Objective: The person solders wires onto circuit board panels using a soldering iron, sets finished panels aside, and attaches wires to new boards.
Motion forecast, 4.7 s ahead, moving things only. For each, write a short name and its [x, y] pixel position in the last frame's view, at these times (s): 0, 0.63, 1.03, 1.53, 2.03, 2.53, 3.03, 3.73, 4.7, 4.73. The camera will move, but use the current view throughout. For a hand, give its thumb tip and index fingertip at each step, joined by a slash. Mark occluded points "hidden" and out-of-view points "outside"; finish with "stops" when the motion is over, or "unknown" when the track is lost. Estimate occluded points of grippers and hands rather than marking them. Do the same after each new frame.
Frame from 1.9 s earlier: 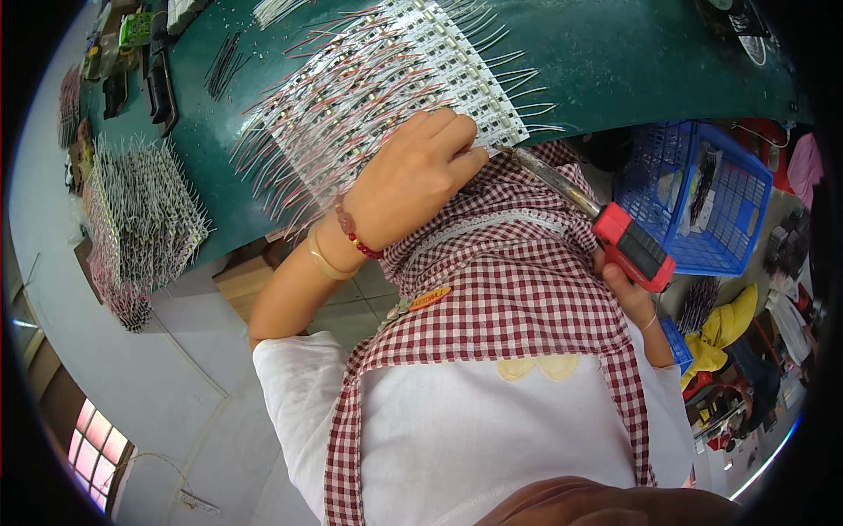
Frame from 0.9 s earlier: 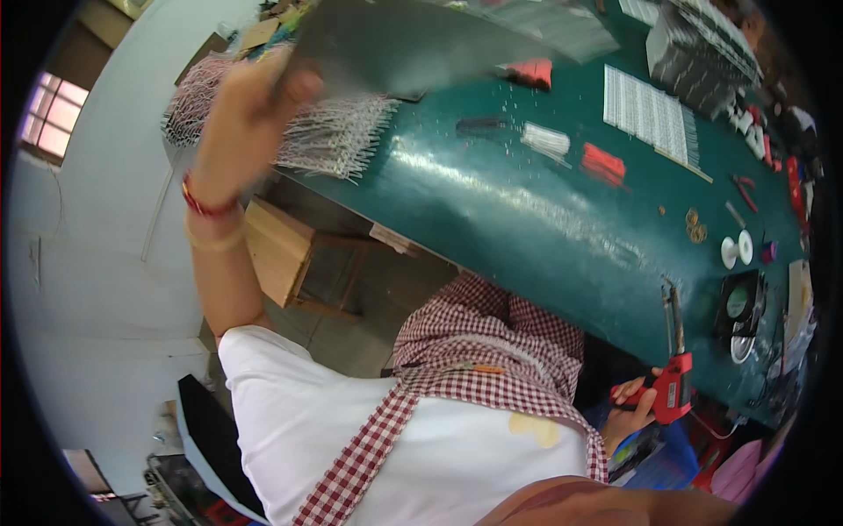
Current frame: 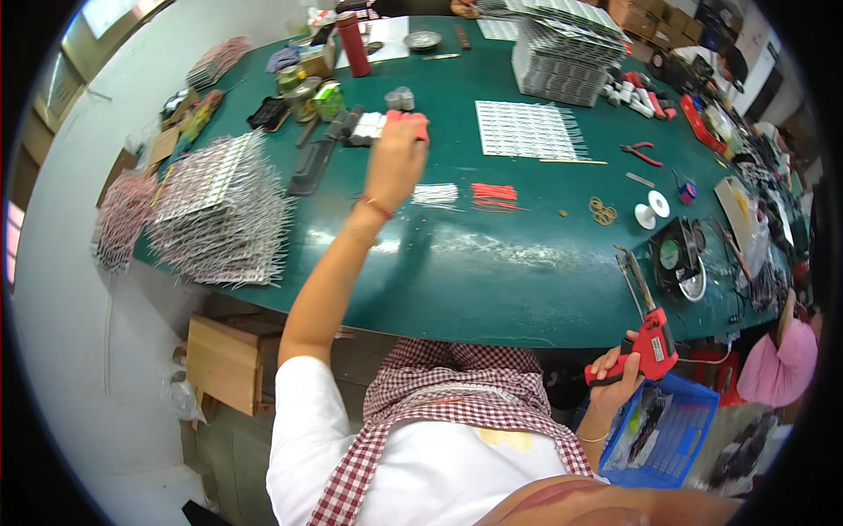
red soldering gun: [652, 331] [663, 338] [669, 350] [603, 296] [606, 303] stops
circuit panel with white wires: [524, 130] [513, 121] [538, 149] [514, 297] stops
small bunch of red wires: [494, 197] [494, 197] [494, 197] [494, 197] [506, 195] [508, 199] [511, 199] [498, 182] [506, 214] [506, 214]
left hand: [416, 144]/[416, 124] [481, 128]/[476, 125] [496, 174]/[504, 151] [477, 335]/[456, 288] [496, 208]/[501, 185] [501, 211]/[496, 199] [504, 203]/[503, 200] [495, 190]/[499, 185] [507, 204]/[513, 211] [507, 203]/[514, 210]
right hand: [638, 355]/[631, 333] [650, 357]/[645, 338] [655, 371]/[647, 347] [598, 322]/[581, 305] [597, 326]/[584, 311] stops

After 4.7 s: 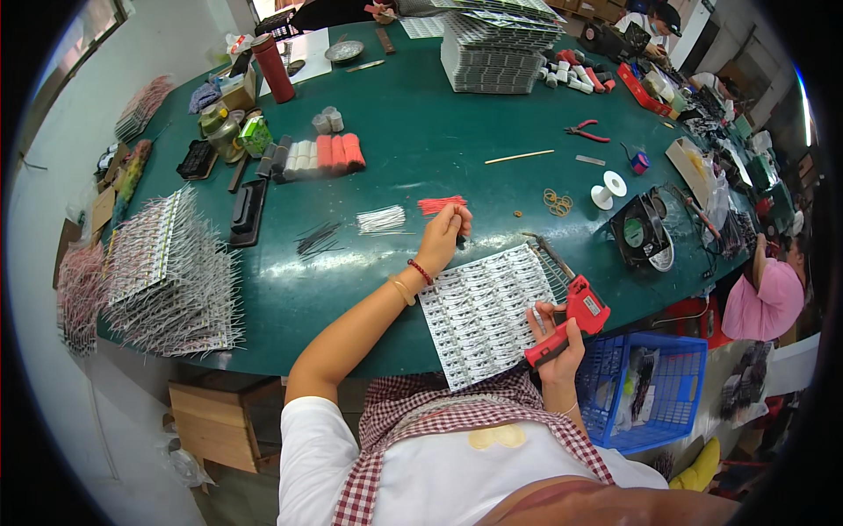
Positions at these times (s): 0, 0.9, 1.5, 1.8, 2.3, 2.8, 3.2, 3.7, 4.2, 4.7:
red soldering gun: [581, 297] [580, 297] [582, 292] [584, 279] [584, 277] [564, 293] [518, 305] [502, 320] [519, 310] [510, 319]
circuit panel with white wires: [487, 314] [487, 312] [487, 306] [492, 296] stops
small bunch of red wires: [462, 226] hidden hidden hidden hidden hidden [483, 349] [485, 353] [490, 360] [492, 350]
left hand: [460, 213]/[468, 218] [459, 368]/[461, 360] [468, 380]/[468, 369] [481, 366]/[480, 356] [424, 299]/[432, 301] [481, 333]/[483, 334] [484, 350]/[484, 347] stops
right hand: [574, 319]/[560, 310] [573, 320]/[560, 309] [573, 315]/[561, 304] [577, 300]/[565, 291] [579, 298]/[567, 290] [539, 327]/[543, 305] [494, 347]/[497, 338] [485, 356]/[494, 347] [497, 353]/[501, 328] [490, 358]/[497, 348]

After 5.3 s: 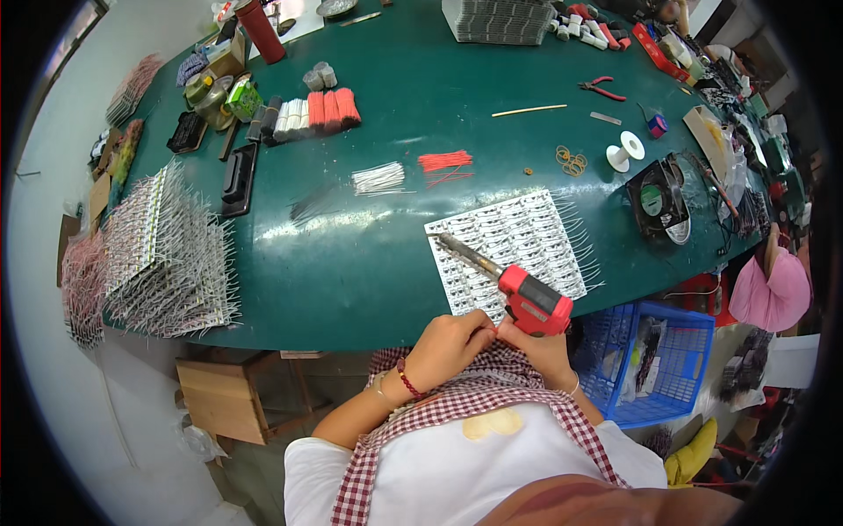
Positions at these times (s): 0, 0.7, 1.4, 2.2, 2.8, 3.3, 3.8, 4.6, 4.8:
red soldering gun: [526, 291] [594, 264] [516, 269] [519, 269] [553, 250] [738, 283] [700, 266] [545, 265] [527, 274]
small bunch of red wires: [493, 330] [443, 283] [425, 230] [425, 230] [427, 230] [419, 235] [423, 235] [427, 244] [431, 245]
left hand: [488, 332]/[487, 329] [433, 285]/[431, 282] [409, 242]/[424, 231] [411, 242]/[422, 230] [413, 240]/[424, 230] [404, 239]/[416, 231] [409, 238]/[418, 234] [410, 249]/[421, 242] [413, 252]/[427, 243]
right hand: [498, 330]/[505, 313] [587, 292]/[574, 278] [501, 308]/[511, 292] [502, 311]/[512, 292] [538, 279]/[536, 269] [723, 288]/[720, 275] [685, 271]/[681, 272] [538, 292]/[530, 288] [516, 307]/[516, 314]

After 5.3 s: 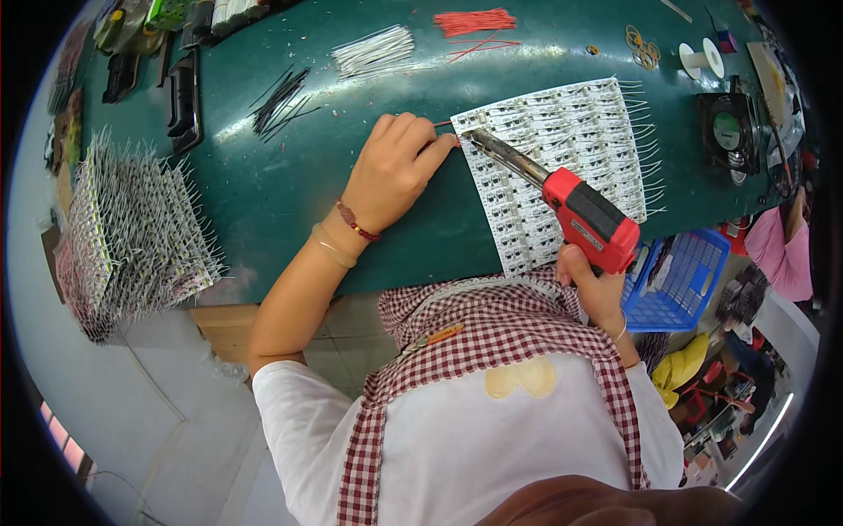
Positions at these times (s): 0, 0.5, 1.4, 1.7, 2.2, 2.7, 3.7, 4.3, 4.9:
red soldering gun: [574, 204] [572, 206] [574, 226] [587, 228] [584, 241] [583, 245] [597, 254] [575, 261] [586, 267]
small bunch of red wires: [457, 141] [459, 141] [463, 153] [463, 154] [467, 168] [468, 167] [469, 170] [473, 180] [472, 183]
left hand: [430, 152]/[451, 139] [432, 153]/[455, 142] [441, 168]/[458, 154] [442, 167]/[459, 156] [446, 183]/[463, 169] [446, 183]/[464, 169] [447, 185]/[465, 174] [451, 195]/[470, 182] [456, 198]/[471, 192]
right hand: [557, 251]/[564, 237] [551, 257]/[557, 236] [552, 271]/[558, 255] [557, 276]/[561, 264] [561, 282]/[559, 273] [557, 287]/[556, 274] [570, 294]/[564, 277] [553, 298]/[555, 284] [560, 300]/[561, 284]

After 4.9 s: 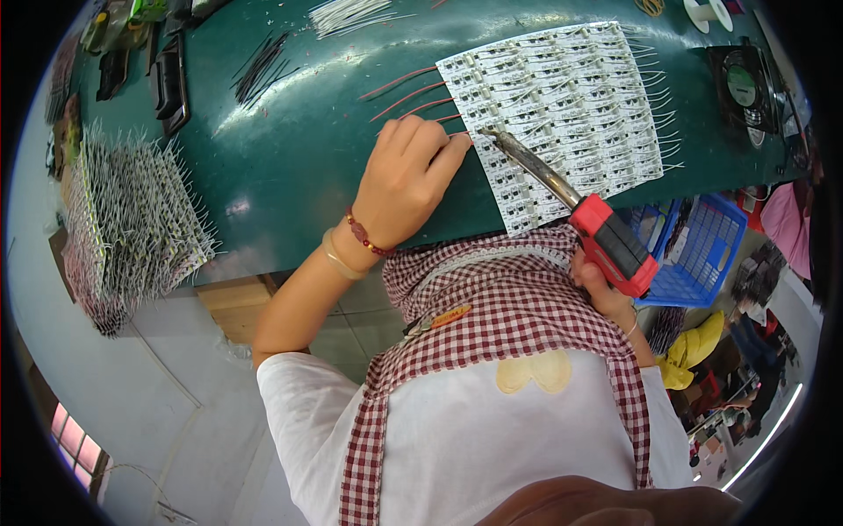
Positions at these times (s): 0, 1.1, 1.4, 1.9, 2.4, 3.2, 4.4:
red soldering gun: [601, 229] [602, 242] [599, 246] [604, 248] [607, 255] [599, 258] [674, 184]
small bunch of red wires: [468, 134] [474, 153] [479, 165] [478, 161] [480, 177] [483, 175] [409, 116]
left hand: [451, 152]/[466, 143] [457, 166]/[473, 159] [459, 178]/[475, 170] [460, 174]/[475, 164] [469, 180]/[475, 179] [470, 178]/[470, 176] outside
right hand: [573, 266]/[573, 248] [573, 278]/[575, 266] [573, 283]/[575, 275] [573, 285]/[576, 276] [579, 289]/[579, 280] [575, 291]/[578, 284] [658, 217]/[637, 183]

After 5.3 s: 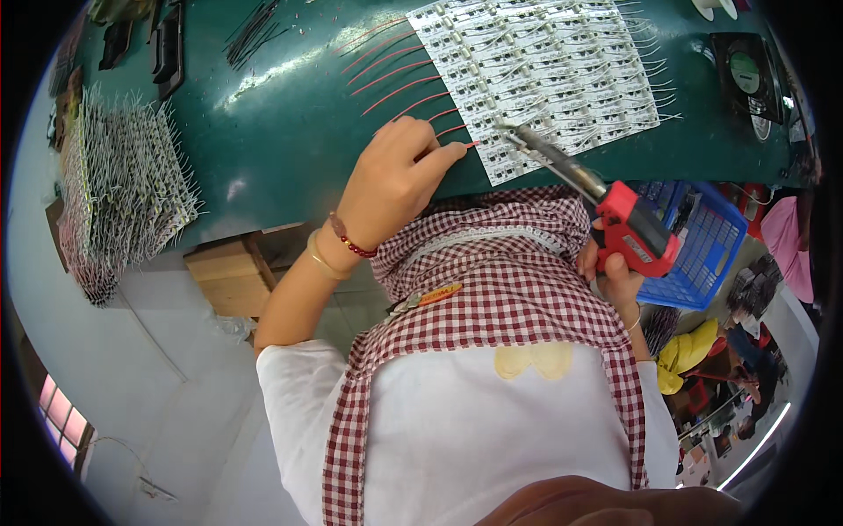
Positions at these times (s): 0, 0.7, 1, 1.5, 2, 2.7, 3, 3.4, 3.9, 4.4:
red soldering gun: [624, 217] [598, 233] [602, 236] [601, 238] [611, 241] [597, 248] [603, 250] [609, 250] [611, 259] [602, 262]
few red wires: [474, 143] [470, 144] [468, 144] [468, 145] [467, 153] [476, 161] [475, 158] [477, 166] [480, 175] [482, 175]
left hand: [435, 159]/[460, 150] [438, 165]/[463, 150] [436, 163]/[462, 149] [438, 163]/[465, 149] [444, 162]/[455, 151] [449, 178]/[467, 168] [448, 175]/[467, 165] unknown
right hand: [613, 261]/[595, 220] [570, 266]/[572, 253] [573, 271]/[575, 257] [576, 261]/[576, 249] [579, 274]/[581, 262] [575, 272]/[579, 260] [576, 276]/[579, 263] [578, 278]/[582, 269] [585, 285]/[586, 280] [579, 288]/[584, 274]

